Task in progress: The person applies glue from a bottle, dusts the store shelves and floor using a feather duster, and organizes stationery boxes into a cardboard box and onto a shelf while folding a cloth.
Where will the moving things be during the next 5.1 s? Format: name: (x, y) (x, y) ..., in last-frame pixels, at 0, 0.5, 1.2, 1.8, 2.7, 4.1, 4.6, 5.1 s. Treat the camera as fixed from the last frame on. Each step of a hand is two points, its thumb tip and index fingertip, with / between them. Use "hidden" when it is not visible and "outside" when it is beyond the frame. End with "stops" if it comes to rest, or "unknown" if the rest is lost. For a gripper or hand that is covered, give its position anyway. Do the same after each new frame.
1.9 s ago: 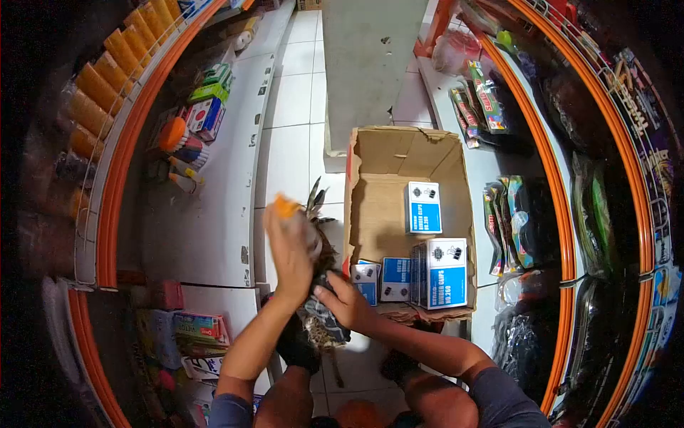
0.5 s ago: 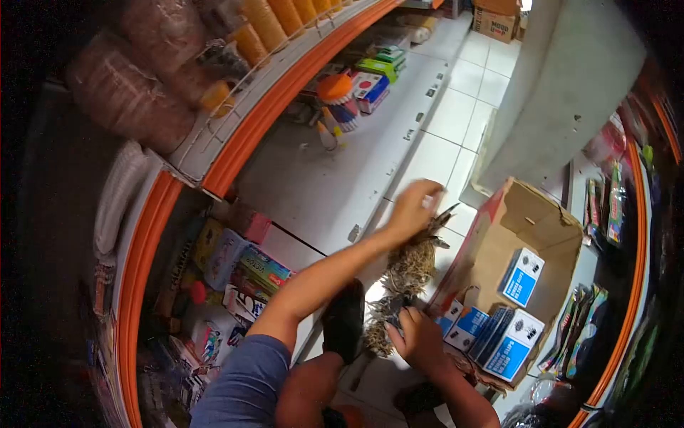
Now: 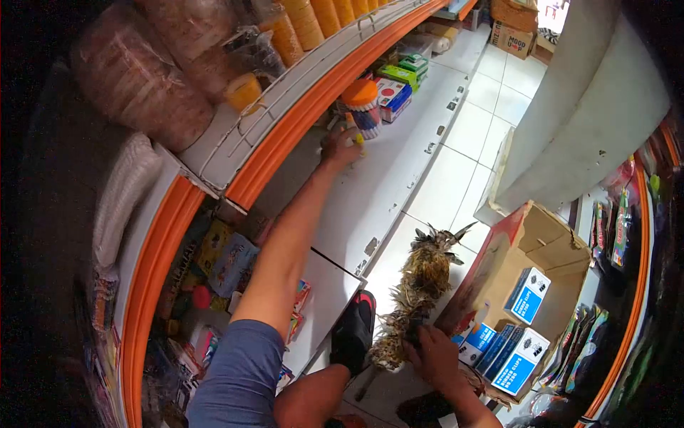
clear glue bottle with orange cap: (336, 142) (357, 199) (450, 309) (429, 285) (433, 278) (449, 326) (468, 322) (534, 321)
dark checkered cloth: (416, 334) (424, 330) (461, 282) (436, 314) (455, 320) (469, 296) (490, 305) (409, 344)
left hand: (359, 147)/(353, 132) (353, 196)/(345, 173) (447, 309)/(453, 291) (425, 278)/(438, 260) (417, 274)/(432, 268) (443, 301)/(446, 316) (457, 316)/(457, 314) (522, 325)/(530, 308)
right hand: (405, 348)/(419, 330) (421, 340)/(429, 325) (454, 293)/(454, 281) (441, 311)/(441, 296) (454, 317)/(448, 310) (475, 296)/(472, 292) (492, 299)/(487, 297) (405, 352)/(410, 337)

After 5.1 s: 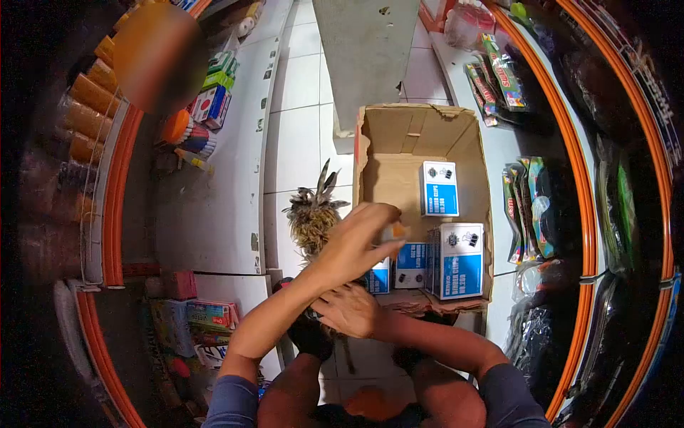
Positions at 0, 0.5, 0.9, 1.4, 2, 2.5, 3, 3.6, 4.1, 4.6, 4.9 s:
small glue bottle with yellow cap: (193, 160) (193, 160) (193, 160) (193, 160) (204, 163) (224, 160) (233, 169) (256, 200) (291, 245) (285, 274) (280, 249)
dark checkered cloth: (318, 310) (318, 309) (317, 307) (317, 306) (320, 307) (321, 310) (318, 309) (321, 219) (300, 231) (286, 248) (342, 205)
left hand: (397, 238)/(396, 215) (385, 245)/(385, 240) (386, 235)/(382, 225) (219, 172)/(204, 158) (226, 173)/(211, 160) (235, 171)/(227, 157) (240, 176)/(235, 163) (325, 274)/(321, 242) (297, 263)/(299, 240) (308, 278)/(300, 250) (302, 265)/(295, 243)
right hand: (320, 319)/(314, 304) (326, 320)/(315, 300) (323, 322)/(312, 301) (329, 319)/(319, 302) (334, 320)/(321, 301) (338, 321)/(324, 303) (332, 319)/(320, 303) (314, 245)/(320, 210) (304, 250)/(305, 228) (305, 271)/(286, 243) (334, 241)/(338, 201)

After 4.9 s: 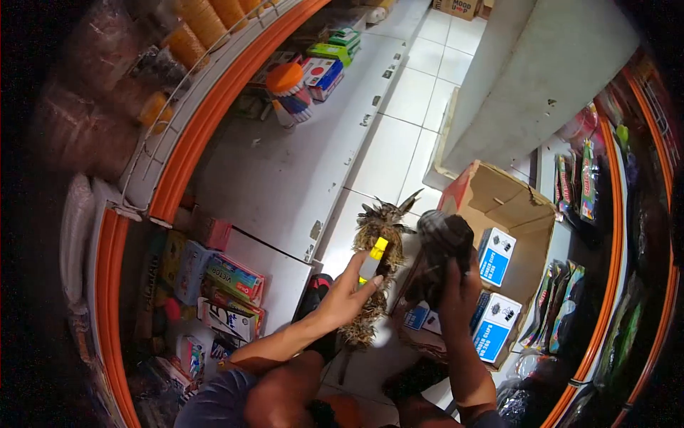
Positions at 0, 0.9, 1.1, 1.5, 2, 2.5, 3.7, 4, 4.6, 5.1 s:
small glue bottle with yellow cap: (371, 263) (399, 286) (390, 291) (466, 281) hidden hidden hidden hidden (443, 254) (443, 254)
clear glue bottle with orange cap and blue label: (283, 113) (283, 113) (283, 113) (283, 113) (283, 113) (283, 113) (279, 125) (358, 221) (395, 254) (388, 268)
dark checkered cloth: (444, 248) (417, 270) (401, 286) hidden hidden hidden (362, 304) (430, 286) (400, 309) (414, 285)
left hand: (377, 283)/(378, 259) (389, 277)/(396, 280) (391, 298)/(392, 290) (465, 286)/(481, 272) (447, 285)/(448, 285) (441, 294)/(440, 295) (297, 143)/(289, 121) (349, 206)/(336, 176) (385, 240)/(398, 236) (385, 252)/(387, 247)
right hand: (422, 276)/(441, 243) (409, 289)/(418, 262) (412, 284)/(413, 270) (370, 318)/(368, 301) (366, 321)/(362, 304) (369, 319)/(366, 308) (373, 324)/(368, 304) (437, 294)/(441, 278) (403, 333)/(406, 308) (413, 315)/(415, 294)

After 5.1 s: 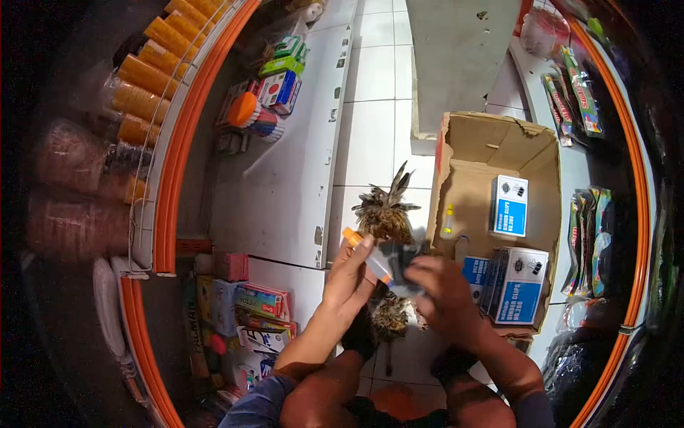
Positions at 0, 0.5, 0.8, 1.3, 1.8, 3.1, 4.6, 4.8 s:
clear glue bottle with orange cap and blue label: (370, 257) (374, 251) (370, 252) (366, 241) hidden hidden hidden hidden
dark checkered cloth: (403, 267) (410, 272) (418, 288) (389, 279) (414, 265) (459, 253) (364, 286) (358, 280)
pen jar with orange lid: (255, 117) (255, 117) (255, 117) (255, 117) (255, 117) (255, 117) (255, 117) (259, 133)
left hand: (365, 242)/(367, 236) (360, 244)/(377, 231) (365, 248)/(375, 230) (358, 249)/(376, 239) (406, 292)/(402, 266) (384, 267)/(389, 254) (350, 294)/(359, 271) (344, 290)/(354, 275)
right hand: (411, 299)/(405, 277) (400, 291)/(409, 264) (404, 295)/(413, 269) (391, 313)/(384, 293) (411, 290)/(411, 263) (456, 262)/(458, 244) (261, 149)/(244, 119) (242, 130)/(234, 104)

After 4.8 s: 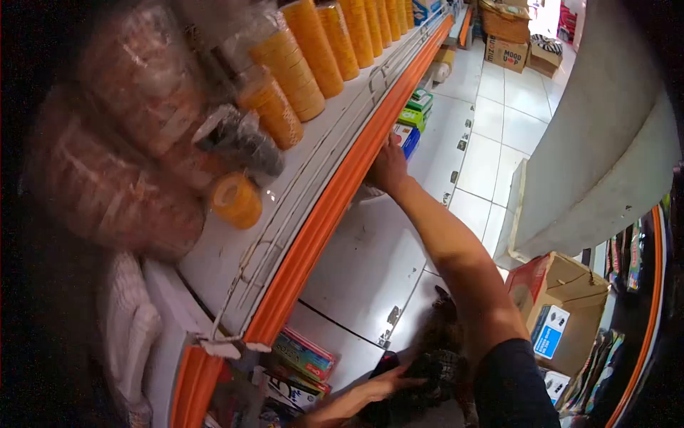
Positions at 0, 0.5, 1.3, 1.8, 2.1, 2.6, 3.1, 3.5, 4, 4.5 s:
dark checkered cloth: (433, 374) (428, 379) (405, 354) (435, 396) hidden outside outside outside outside outside
pen jar with orange lid: (371, 182) (376, 181) (492, 321) (514, 424) outside outside outside outside outside (562, 338)
left hand: (424, 383)/(423, 366) (423, 381)/(425, 367) (406, 356)/(405, 337) (437, 406)/(429, 380) unknown
right hand: (361, 172)/(365, 139) (365, 176)/(365, 146) (510, 334)/(530, 282) outside/(576, 399) outside/(540, 425) outside/(540, 425) outside outside outside (557, 344)/(589, 307)

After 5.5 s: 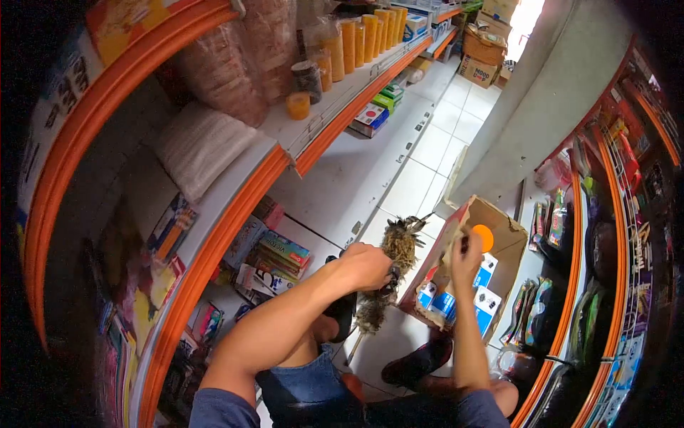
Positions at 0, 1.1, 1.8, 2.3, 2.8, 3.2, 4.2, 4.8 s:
dark checkered cloth: (389, 278) hidden (371, 297) (381, 297) (369, 290) (370, 292) (389, 299) (390, 308)
brown feather duster: (387, 273) (407, 239) (313, 231) (315, 209) (304, 222) (333, 208) (375, 187) (399, 195)
left hand: (386, 281)/(378, 269) (385, 338)/(389, 329) (369, 321)/(376, 308) (378, 317)/(387, 303) (368, 312)/(377, 295) (367, 316)/(379, 297) (387, 323)/(400, 302) (389, 329)/(397, 313)
right hand: (458, 239)/(465, 230) (371, 314)/(383, 304) (346, 268)/(345, 255) (340, 244)/(342, 234) (336, 250)/(333, 240) (357, 247)/(355, 232) (374, 260)/(375, 244) (391, 260)/(395, 244)

